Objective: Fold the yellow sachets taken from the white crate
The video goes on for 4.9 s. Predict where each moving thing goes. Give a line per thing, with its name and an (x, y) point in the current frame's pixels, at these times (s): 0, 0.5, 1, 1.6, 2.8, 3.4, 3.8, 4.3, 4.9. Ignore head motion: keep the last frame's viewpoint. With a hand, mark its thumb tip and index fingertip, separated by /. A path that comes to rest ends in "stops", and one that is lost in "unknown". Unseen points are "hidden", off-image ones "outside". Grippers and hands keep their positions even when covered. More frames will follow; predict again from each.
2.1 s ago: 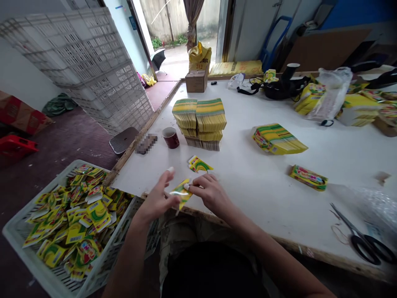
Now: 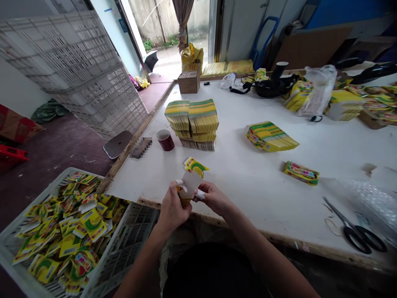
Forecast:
small yellow-green printed carton: (196, 167) (196, 167) (196, 167) (196, 167) (194, 169) (169, 192) (173, 188) (180, 193) (188, 200)
left hand: (187, 202)/(180, 184) (189, 204)/(183, 186) (188, 205)/(186, 189) (186, 201)/(179, 183) (122, 192)/(103, 189) (164, 187)/(170, 179) (162, 190)/(169, 183) (189, 204)/(180, 181) (196, 208)/(180, 182)
right hand: (194, 194)/(195, 194) (197, 182)/(192, 190) (191, 183)/(195, 178) (194, 194)/(184, 181) (200, 178)/(206, 172) (182, 204)/(186, 198) (180, 198)/(184, 193) (191, 193)/(184, 195) (192, 185)/(189, 188)

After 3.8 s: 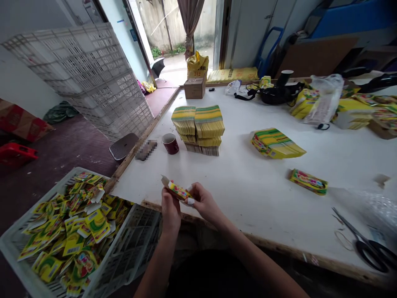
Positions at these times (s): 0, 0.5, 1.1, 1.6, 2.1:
small yellow-green printed carton: (178, 191) (185, 196) (194, 203) (197, 202) (191, 199)
left hand: (167, 193)/(174, 186) (193, 207)/(184, 184) (200, 212)/(185, 185) (200, 210)/(191, 194) (190, 208)/(186, 191)
right hand: (184, 201)/(188, 196) (195, 197)/(189, 198) (197, 188)/(193, 191) (194, 195)/(195, 194) (197, 203)/(189, 184)

